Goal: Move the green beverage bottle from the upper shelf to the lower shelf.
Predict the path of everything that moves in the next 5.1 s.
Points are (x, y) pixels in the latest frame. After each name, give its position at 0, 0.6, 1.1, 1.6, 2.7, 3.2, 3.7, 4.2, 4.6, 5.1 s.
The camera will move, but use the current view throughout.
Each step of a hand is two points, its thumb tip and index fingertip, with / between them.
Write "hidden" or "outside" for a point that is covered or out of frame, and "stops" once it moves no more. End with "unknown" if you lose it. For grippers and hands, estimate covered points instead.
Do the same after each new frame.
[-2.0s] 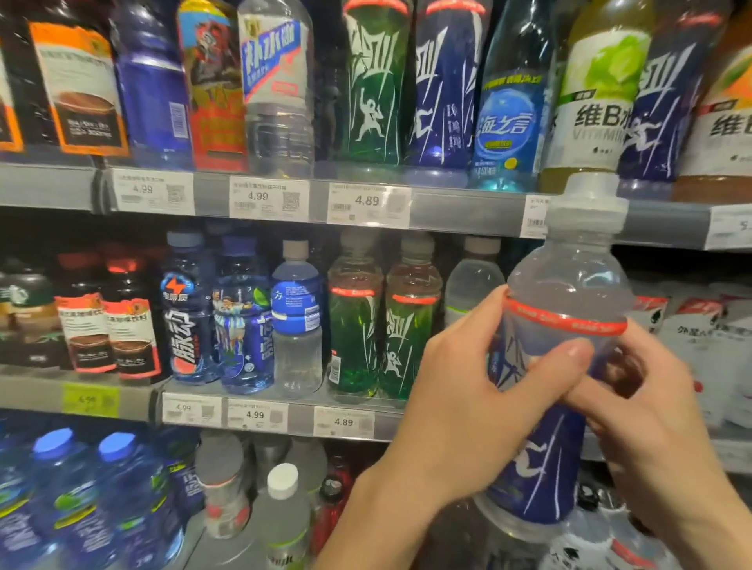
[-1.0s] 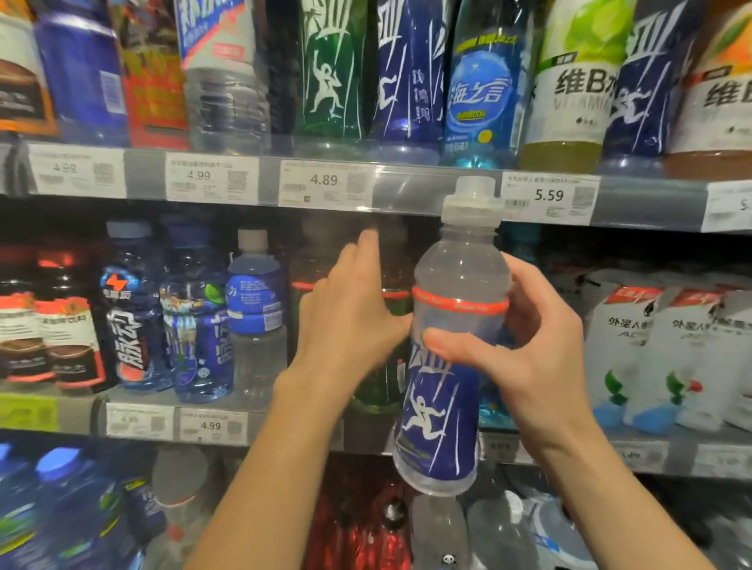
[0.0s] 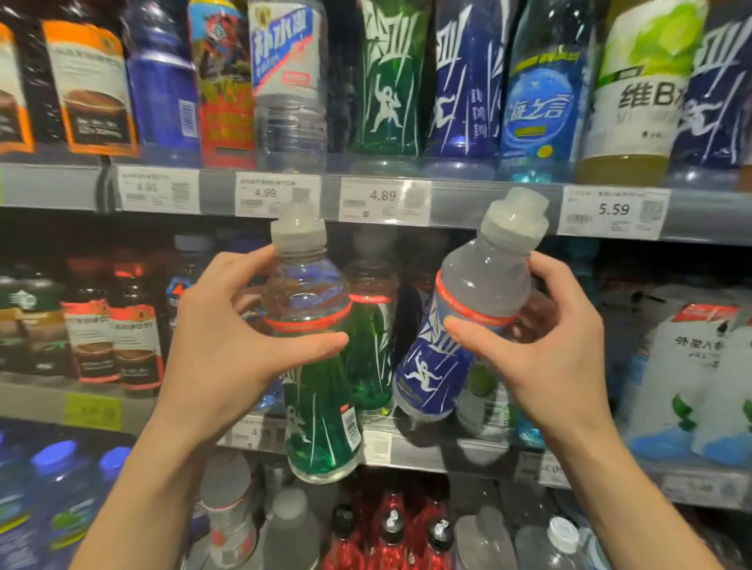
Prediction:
blue-label sports drink bottle: (464, 317) (437, 331) (434, 329) (433, 328) hidden (432, 337) stops
green sports drink bottle: (313, 347) (327, 362) (339, 365) (358, 368) (423, 138) outside outside outside outside (379, 17)
green sports drink bottle: (391, 76) (391, 76) (391, 76) (391, 76) (391, 76) (391, 76) (380, 24) outside outside outside
left hand: (352, 350)/(312, 243) (363, 364)/(338, 265) (376, 366)/(352, 267) (398, 368)/(375, 271) (491, 134)/outside (399, 19)/(382, 4) outside/(380, 20) outside outside/(149, 6) outside
right hand: (442, 326)/(497, 258) (407, 337)/(448, 276) (416, 318)/(463, 281) (424, 314)/(454, 277) (396, 180)/(405, 96) outside outside outside outside (338, 16)/outside

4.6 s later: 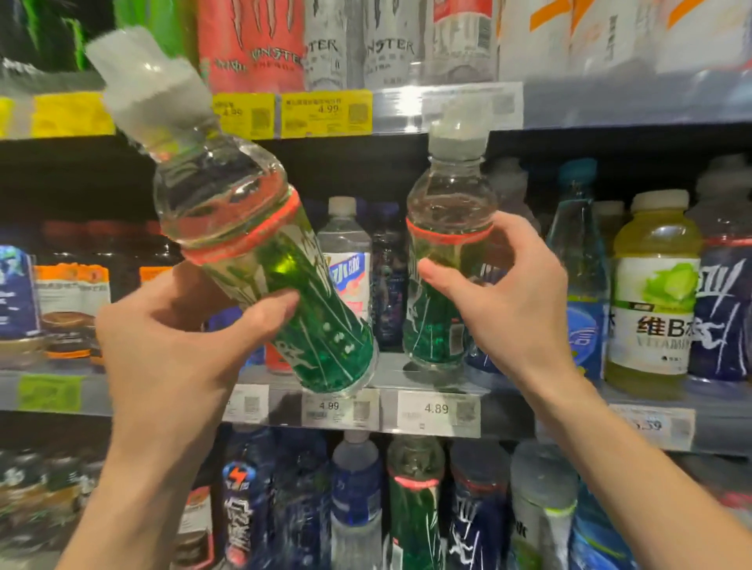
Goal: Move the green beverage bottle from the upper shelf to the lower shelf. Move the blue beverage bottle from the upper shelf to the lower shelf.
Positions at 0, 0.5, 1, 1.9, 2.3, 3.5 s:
green sports drink bottle: (447, 247) (427, 268) (427, 274) (434, 271) stops
green sports drink bottle: (253, 235) (302, 254) (310, 264) (328, 313) (376, 327) (613, 354)
left hand: (283, 297)/(243, 285) (325, 318)/(305, 273) (350, 323)/(325, 285) (364, 385)/(350, 344) (434, 398)/(419, 344) (531, 269)/(495, 196)
right hand: (420, 260)/(460, 218) (396, 278)/(437, 238) (400, 269)/(451, 231) (482, 289)/(493, 249) (428, 404)/(417, 364) (676, 413)/(650, 360)

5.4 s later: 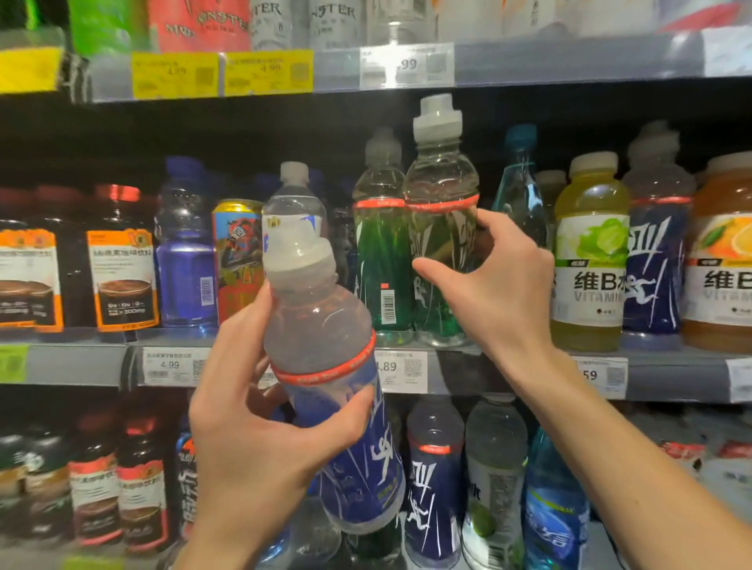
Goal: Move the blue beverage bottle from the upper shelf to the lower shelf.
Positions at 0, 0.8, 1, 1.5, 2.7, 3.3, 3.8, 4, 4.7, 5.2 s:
green sports drink bottle: (443, 229) (446, 237) (446, 252) stops
blue-label sports drink bottle: (335, 376) (356, 397) (362, 403) (399, 448) outside outside (486, 568) (465, 549) (388, 488) (379, 485)
green sports drink bottle: (376, 541) (376, 541) (376, 541) (376, 541) (376, 541) (394, 482) (376, 510) (346, 538) outside outside
left hand: (388, 388)/(296, 257) (400, 419)/(323, 302) (402, 415)/(327, 300) (430, 448)/(363, 347) (389, 494)/(371, 454) (404, 470)/(358, 418) (385, 490)/(331, 426) (355, 496)/(281, 428) outside/(242, 468) outside/(230, 482)
right hand: (415, 256)/(456, 209) (427, 264)/(466, 207) (437, 303)/(439, 285) (393, 507)/(418, 387) outside/(491, 499) outside/(490, 501) (476, 569)/(490, 483) (458, 561)/(478, 473) (367, 499)/(414, 437) (357, 490)/(409, 429)

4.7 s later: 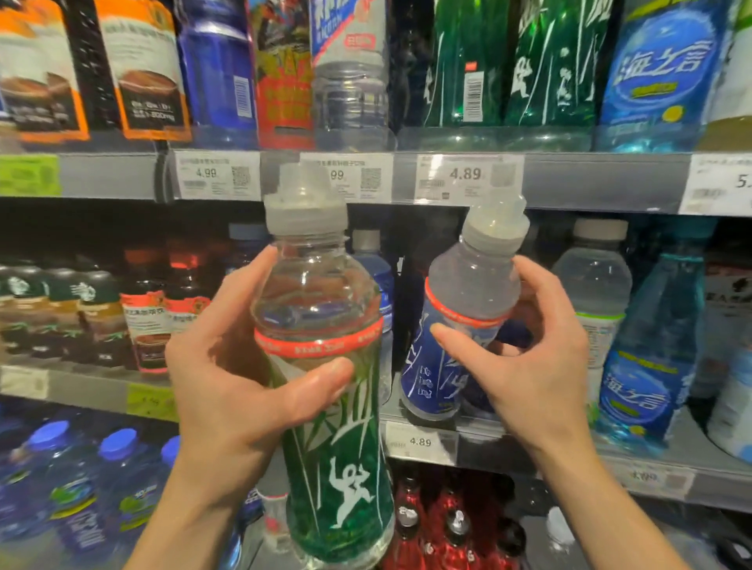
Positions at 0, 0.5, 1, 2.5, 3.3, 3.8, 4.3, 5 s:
blue-label sports drink bottle: (462, 311) (447, 317) (436, 313) (470, 327) stops
green sports drink bottle: (325, 370) (316, 363) (328, 364) (716, 143) outside outside outside (658, 5)
transparent teal bottle with blue cap: (660, 71) (660, 71) (660, 71) (660, 71) (660, 71) (553, 82) (424, 96) (470, 93)
left hand: (348, 363)/(296, 240) (343, 360)/(282, 241) (358, 366)/(298, 247) outside outside unknown
right hand: (434, 328)/(498, 259) (418, 325)/(485, 263) (417, 311)/(474, 276) (725, 179)/(740, 43) outside outside outside outside

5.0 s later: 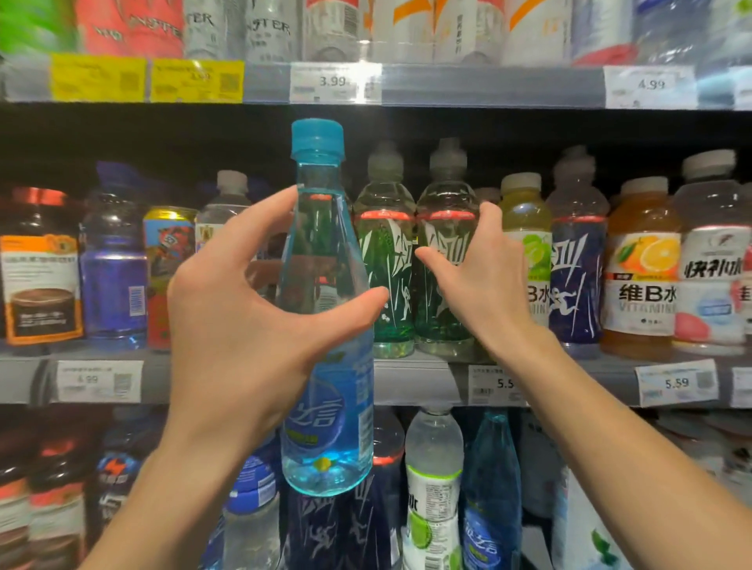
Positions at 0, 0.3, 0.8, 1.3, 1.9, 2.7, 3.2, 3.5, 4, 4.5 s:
green sports drink bottle: (448, 249) (438, 282) stops
transparent teal bottle with blue cap: (324, 308) (336, 318) (363, 353) (443, 408) (517, 544) outside (652, 523) (616, 509) (556, 501) (537, 496)
left hand: (404, 300)/(335, 191) (404, 303)/(344, 195) (421, 324)/(364, 230) (448, 404)/(431, 324) outside/(534, 514) (564, 534)/(529, 468) (511, 476)/(490, 412) (504, 473)/(486, 419) (507, 464)/(482, 411) (478, 454)/(473, 402)
right hand: (420, 247)/(476, 206) (421, 283)/(476, 219) (369, 413)/(383, 323) (414, 489)/(436, 385) outside/(507, 527) outside/(667, 534) (634, 517)/(653, 487) (592, 503)/(613, 469) (531, 484)/(553, 443) (511, 464)/(556, 476)

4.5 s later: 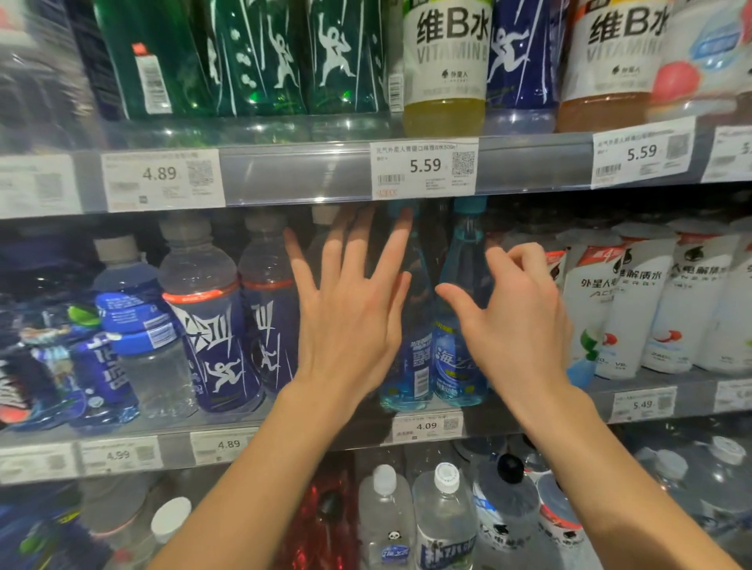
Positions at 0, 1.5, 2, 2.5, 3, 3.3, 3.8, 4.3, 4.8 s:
left hand: (397, 269)/(393, 212) (274, 261)/(287, 223) (275, 325)/(264, 277) (285, 361)/(283, 350) (198, 382)/(194, 382) (169, 361)/(161, 374) unknown
right hand: (438, 281)/(486, 286) (348, 305)/(335, 247) (331, 341)/(326, 307) (295, 352)/(287, 341) (220, 386)/(226, 361) (209, 349)/(216, 313) unknown

